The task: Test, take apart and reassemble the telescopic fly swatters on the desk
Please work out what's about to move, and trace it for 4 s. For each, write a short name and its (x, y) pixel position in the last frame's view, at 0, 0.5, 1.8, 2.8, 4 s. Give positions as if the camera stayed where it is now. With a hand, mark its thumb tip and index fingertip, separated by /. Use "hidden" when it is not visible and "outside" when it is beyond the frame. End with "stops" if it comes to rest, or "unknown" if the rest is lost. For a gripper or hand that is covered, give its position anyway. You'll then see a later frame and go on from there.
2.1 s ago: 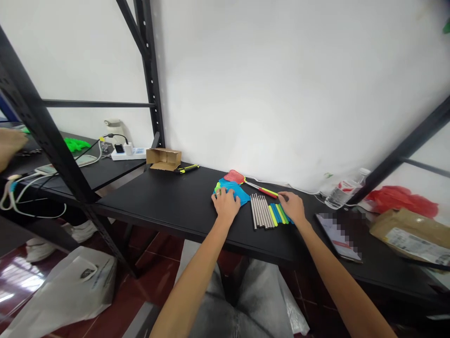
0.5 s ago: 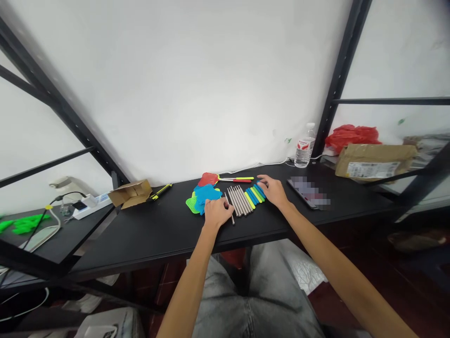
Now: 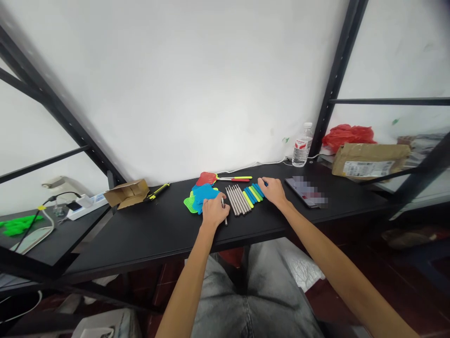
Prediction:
silver telescopic rod: (224, 210) (219, 198) (222, 193) (226, 194) (230, 192)
blue swatter handle grip: (265, 183) (263, 185) (253, 191) (252, 197) (253, 193)
left hand: (224, 205)/(225, 199) (219, 196)/(213, 184) (219, 189)/(218, 191) (223, 193)/(221, 192) (220, 190)/(225, 197)
right hand: (259, 179)/(262, 189) (259, 181)/(262, 191) (247, 192)/(254, 196) (245, 198)/(251, 199) (247, 195)/(253, 197)

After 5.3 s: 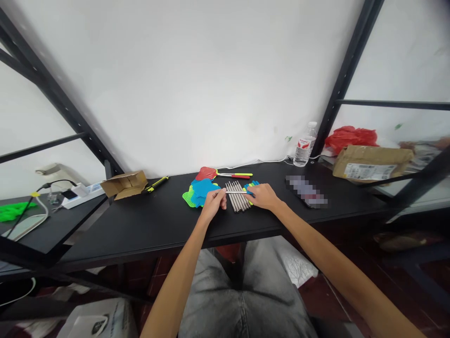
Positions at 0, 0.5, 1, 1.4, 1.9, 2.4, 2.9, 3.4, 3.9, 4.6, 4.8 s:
silver telescopic rod: (233, 192) (234, 193) (237, 183) (239, 182) (238, 183) (236, 185) stops
left hand: (226, 188)/(224, 201) (229, 191)/(226, 203) (215, 194)/(205, 185) (210, 192)/(202, 189) (190, 185)/(189, 184) (209, 186)/(205, 185) (208, 185)/(206, 188) (211, 185)/(214, 187) (214, 187)/(217, 187) (218, 191)/(222, 186) (218, 190)/(221, 187)

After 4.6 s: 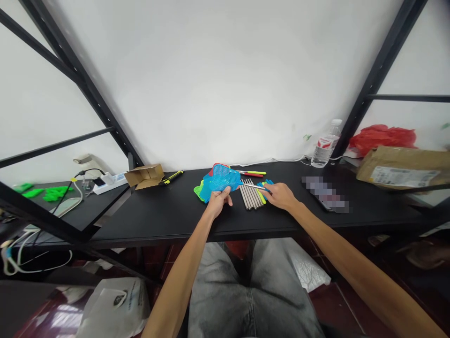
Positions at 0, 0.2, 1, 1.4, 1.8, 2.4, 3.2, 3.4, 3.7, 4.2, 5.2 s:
silver telescopic rod: (253, 186) (251, 185) (239, 180) (238, 172) stops
blue swatter handle grip: (269, 191) (267, 190) (260, 185) (257, 175) (254, 173) (256, 177) stops
blue fly swatter head: (222, 180) (222, 179) (211, 175) (216, 166) (218, 169) stops
silver telescopic rod: (243, 195) (243, 195) (243, 195) (243, 195) (243, 195) (241, 194) (234, 195) (233, 191) (236, 187) (227, 176) (220, 189)
blue swatter handle grip: hidden hidden hidden hidden hidden (272, 184) (271, 183) (272, 182) (272, 181) (276, 178) (259, 187)
left hand: (231, 187)/(235, 182) (232, 186)/(235, 183) (219, 180)/(224, 185) (233, 188)/(237, 193) (246, 202)/(248, 197) (237, 200)/(239, 197) (238, 200)/(238, 200) (236, 201)/(238, 201) (234, 198)/(236, 189) (224, 186)/(223, 178) (232, 187)/(233, 186)
right hand: (261, 190)/(266, 192) (260, 189)/(264, 191) (262, 187)/(260, 186) (261, 173)/(259, 171) (259, 172)/(258, 169) (273, 185)/(273, 182) (275, 183)/(274, 182) (275, 182)/(274, 182) (275, 181)/(274, 181) (279, 181)/(276, 176) (263, 190)/(260, 185)

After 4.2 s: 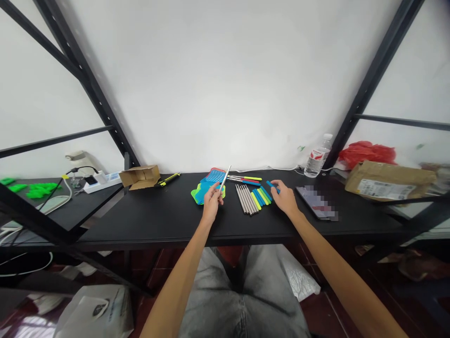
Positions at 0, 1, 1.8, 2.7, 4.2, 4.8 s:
silver telescopic rod: (224, 181) (217, 194) (220, 196) (221, 198) (223, 198) (228, 201)
blue swatter handle grip: (271, 185) (255, 193) (251, 195) (250, 198) stops
left hand: (221, 191)/(221, 183) (230, 192)/(230, 191) (231, 194)/(234, 193) (234, 198)/(239, 195) (236, 199)/(234, 197) (243, 204)/(243, 201)
right hand: (274, 188)/(271, 183) (258, 197)/(256, 192) (257, 198)/(254, 193) (256, 200)/(252, 195) (255, 201)/(252, 197) (253, 204)/(248, 199)

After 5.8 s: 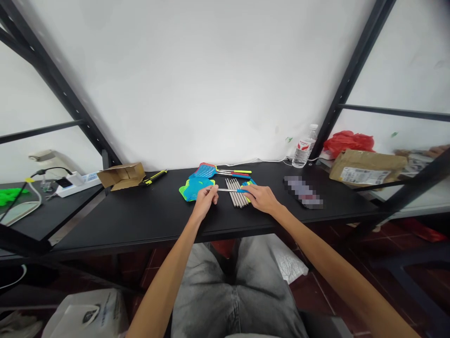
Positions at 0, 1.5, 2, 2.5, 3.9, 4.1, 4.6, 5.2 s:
left hand: (218, 186)/(215, 198) (226, 191)/(221, 197) (226, 191)/(222, 195) (206, 195)/(195, 185) (200, 188)/(202, 180) (201, 188)/(203, 181) (200, 188)/(203, 181) (203, 190)/(204, 180)

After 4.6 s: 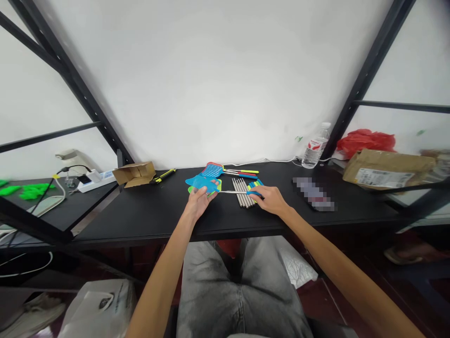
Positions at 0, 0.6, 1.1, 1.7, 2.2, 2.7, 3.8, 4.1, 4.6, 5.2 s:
silver telescopic rod: (233, 192) (234, 190) (234, 189) (233, 189) (228, 187) (230, 188) (233, 188) (233, 189) (234, 171) (229, 173)
blue swatter handle grip: (255, 193) (255, 192) (256, 192) (254, 191) (249, 190) (250, 191) (254, 192) (254, 191) (255, 172) (248, 175)
blue fly swatter head: (200, 183) (202, 183) (203, 184) (202, 184) (197, 183) (198, 184) (201, 186) (202, 185) (215, 166) (208, 172)
left hand: (207, 187)/(210, 180) (210, 189)/(211, 179) (213, 191)/(213, 180) (212, 190)/(212, 186) (208, 188)/(207, 183) (211, 190)/(209, 181) (215, 193)/(216, 185) (216, 192)/(215, 188) (221, 193)/(222, 185) (221, 195)/(223, 189)
right hand: (251, 195)/(249, 193) (252, 194)/(250, 191) (252, 193)/(250, 190) (252, 194)/(250, 189) (254, 191)/(254, 190) (256, 191)/(254, 192) (254, 194)/(252, 194) (253, 193)/(252, 195) (254, 173)/(254, 173) (252, 171)/(250, 172)

